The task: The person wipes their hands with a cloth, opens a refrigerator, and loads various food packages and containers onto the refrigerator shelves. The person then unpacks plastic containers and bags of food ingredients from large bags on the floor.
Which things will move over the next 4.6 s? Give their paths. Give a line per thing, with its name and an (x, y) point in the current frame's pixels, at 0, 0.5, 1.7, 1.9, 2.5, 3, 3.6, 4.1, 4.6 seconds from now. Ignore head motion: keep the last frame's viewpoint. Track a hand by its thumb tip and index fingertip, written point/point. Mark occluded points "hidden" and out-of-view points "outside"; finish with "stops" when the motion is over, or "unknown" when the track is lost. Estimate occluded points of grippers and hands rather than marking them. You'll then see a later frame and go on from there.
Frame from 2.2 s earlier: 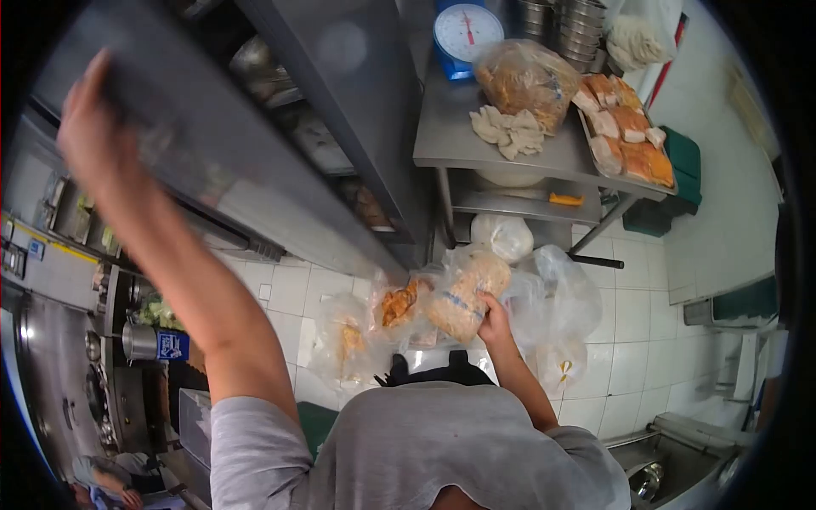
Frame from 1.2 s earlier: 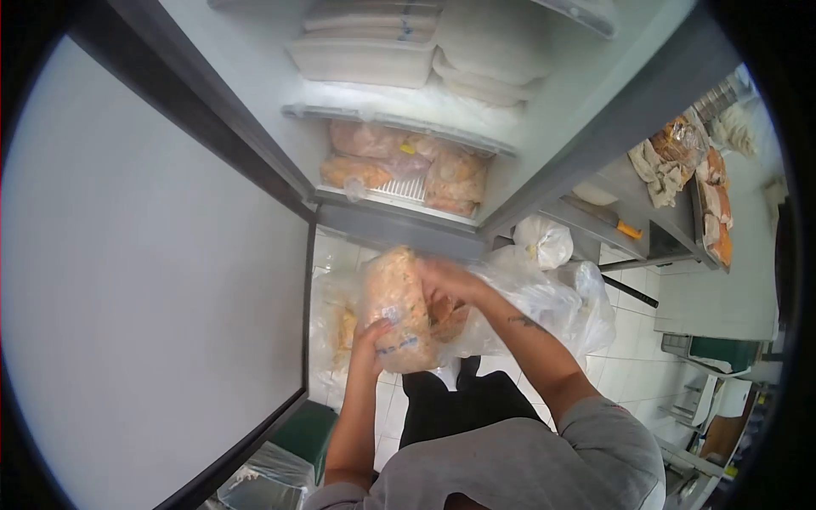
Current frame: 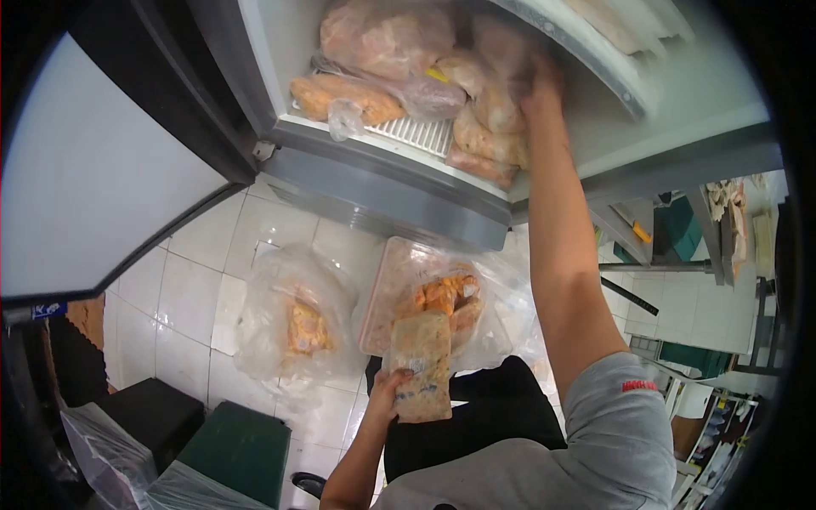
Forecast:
large beige food packet with blue print: (421, 367) (424, 365) (424, 349) (427, 349) (536, 187) (555, 110) (553, 250) (501, 254) (450, 308)
small wrapped pale orange meat packet: (500, 105) (500, 105) (496, 110) (502, 90) (550, 317) (707, 258) hidden hidden hidden
left hand: (405, 376)/(409, 370) (409, 376)/(410, 366) (406, 360)/(409, 356) (407, 359)/(409, 357) (454, 211)/(456, 198) (537, 124)/(494, 109) (495, 278)/(485, 258) (463, 275)/(442, 251) (419, 325)/(415, 302)
right hand: (531, 55)/(530, 53) (505, 53)/(515, 35) (481, 73)/(512, 45) (485, 102)/(522, 80) (583, 333)/(563, 303) (741, 287)/(725, 250) (532, 240)/(506, 239) (492, 229)/(469, 232) (521, 115)/(526, 129)

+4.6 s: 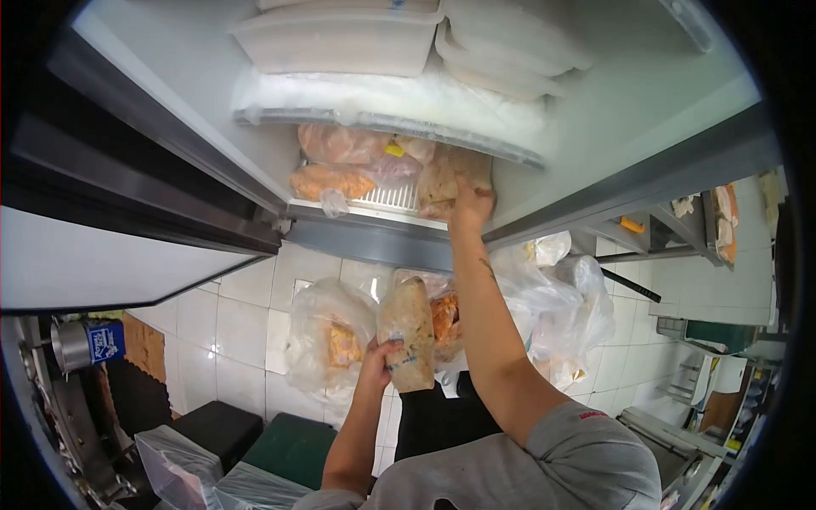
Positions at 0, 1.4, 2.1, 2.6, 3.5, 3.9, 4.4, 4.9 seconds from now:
large beige food packet with blue print: (408, 334) (466, 177) stops
rolled beige food packet with blue print: hidden hidden hidden hidden (521, 333) (574, 200) (573, 215) (573, 215)
clear bag of orange meat pieces: (442, 321) (442, 321) (442, 321) (457, 320) (490, 321) (451, 320) (438, 316) (438, 316)
left hand: (399, 344)/(399, 327) (471, 195)/(447, 162) (454, 349)/(447, 341) (469, 348)/(452, 329) (528, 354)/(512, 329) (467, 358)/(461, 353) (381, 390)/(361, 376) (355, 359)/(356, 361)
right hand: (460, 174)/(473, 178) (486, 195)/(464, 190) (468, 365)/(469, 352) (477, 369)/(473, 362) (530, 343)/(520, 330) (577, 226)/(586, 200) (490, 325)/(486, 319) (384, 381)/(372, 365)

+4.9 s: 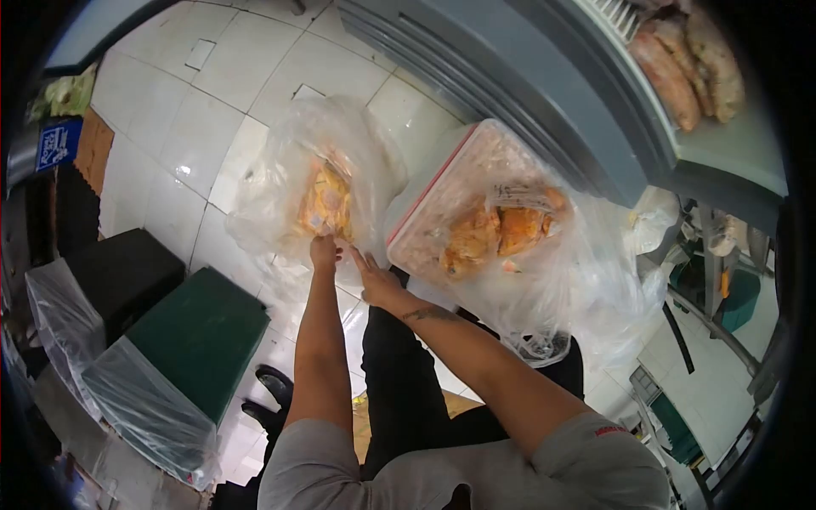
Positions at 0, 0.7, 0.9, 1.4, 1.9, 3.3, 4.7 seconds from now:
large translucent plastic bag: (316, 185) (317, 198) (314, 207) (318, 236) (568, 303) outside outside
packaged yellow chicken: (325, 201) (316, 193) (311, 197) (266, 293) hidden outside outside
left hand: (336, 230)/(336, 234) (345, 219)/(337, 224) (331, 221)/(325, 223) (257, 282)/(280, 274) unknown
right hand: (368, 287)/(361, 252) (363, 280)/(360, 273) (350, 274)/(348, 277) outside/(398, 486) unknown

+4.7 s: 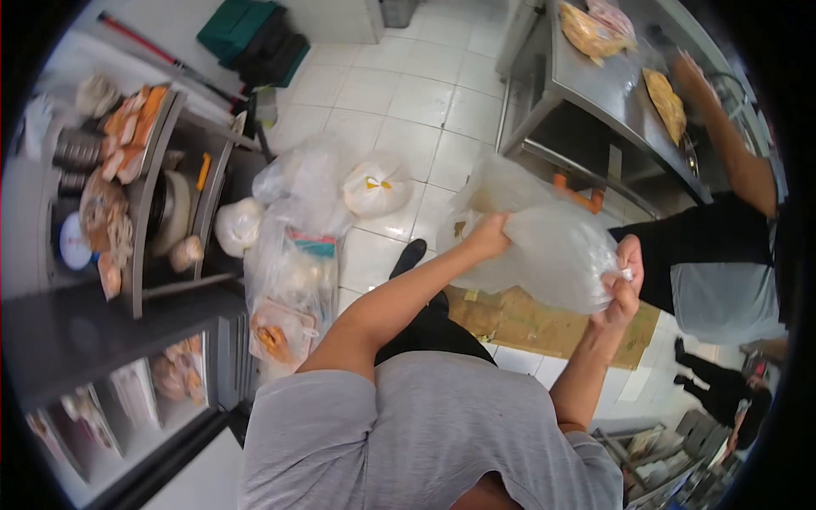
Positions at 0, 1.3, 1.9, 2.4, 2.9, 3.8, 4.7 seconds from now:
large translucent plastic bag: (542, 242) (302, 471) outside outside stops
clear bag of orange meat pieces: (274, 340) (274, 340) (274, 340) (274, 340) (274, 340) (287, 298) (298, 304)
left hand: (519, 239)/(522, 222) outside outside (301, 383)/(291, 381) (342, 315)/(337, 313) (328, 310)/(312, 310) (317, 314)/(312, 317)
right hand: (604, 284)/(613, 256) (313, 442)/(307, 435) (335, 364)/(328, 357) (401, 230)/(404, 228) (375, 172)/(377, 174) (318, 316)/(322, 317) (333, 292)/(327, 288)

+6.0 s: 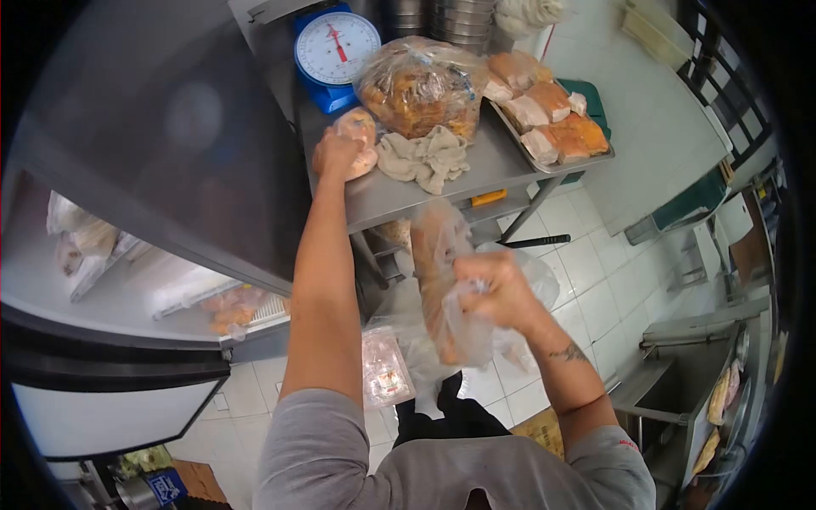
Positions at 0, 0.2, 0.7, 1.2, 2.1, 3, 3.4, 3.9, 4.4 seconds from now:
small wrapped pale orange meat packet: (353, 140) (360, 188) (355, 345) hidden hidden hidden hidden hidden hidden
clear bag of orange meat pieces: (446, 280) (447, 238) (304, 167) (341, 161) (345, 175) stops
clear lidded meat container with label: (383, 366) (383, 366) (383, 366) (383, 366) (383, 366) (369, 371) (374, 393) (264, 455) hidden
left hand: (362, 146)/(332, 133) (341, 192)/(348, 183) (332, 372)/(336, 333) (258, 284)/(249, 270) (374, 366)/(371, 365) (340, 393)/(344, 397) (341, 419)/(349, 420) (254, 505)/(260, 497) unknown
right hand: (461, 295)/(464, 284) (454, 209)/(466, 197) (324, 116)/(313, 102) (387, 158)/(388, 148) (459, 333)/(454, 329) (399, 370)/(400, 372) (410, 385)/(405, 384) (345, 470)/(315, 444) unknown

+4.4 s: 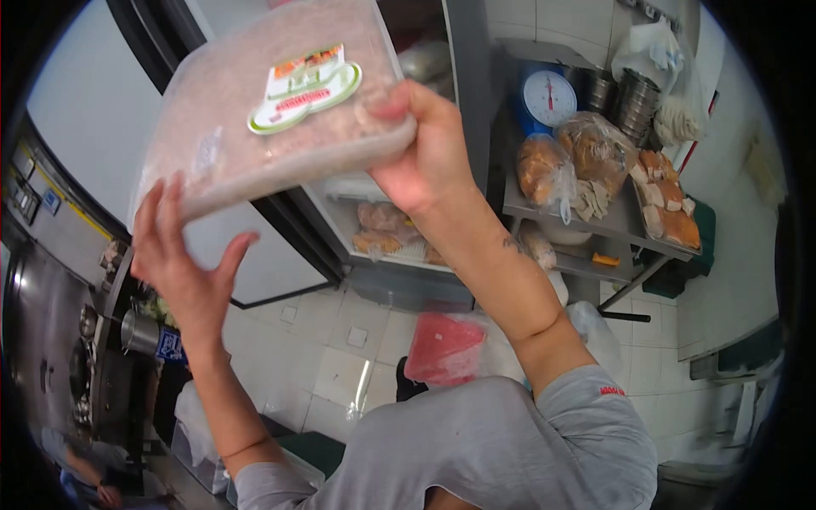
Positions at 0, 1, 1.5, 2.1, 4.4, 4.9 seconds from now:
clear lidded meat container with label: (270, 112) (215, 26) (197, 34) (277, 14) hidden hidden
small knotted bag of orange-brown food: hidden hidden hidden (365, 64) (412, 46) (412, 46)
left hand: (221, 220)/(165, 178) (179, 59)/(154, 43) (169, 63)/(145, 51) (206, 55)/(195, 33) unknown
right hand: (385, 107)/(369, 92) outside outside (368, 28)/(373, 33) unknown

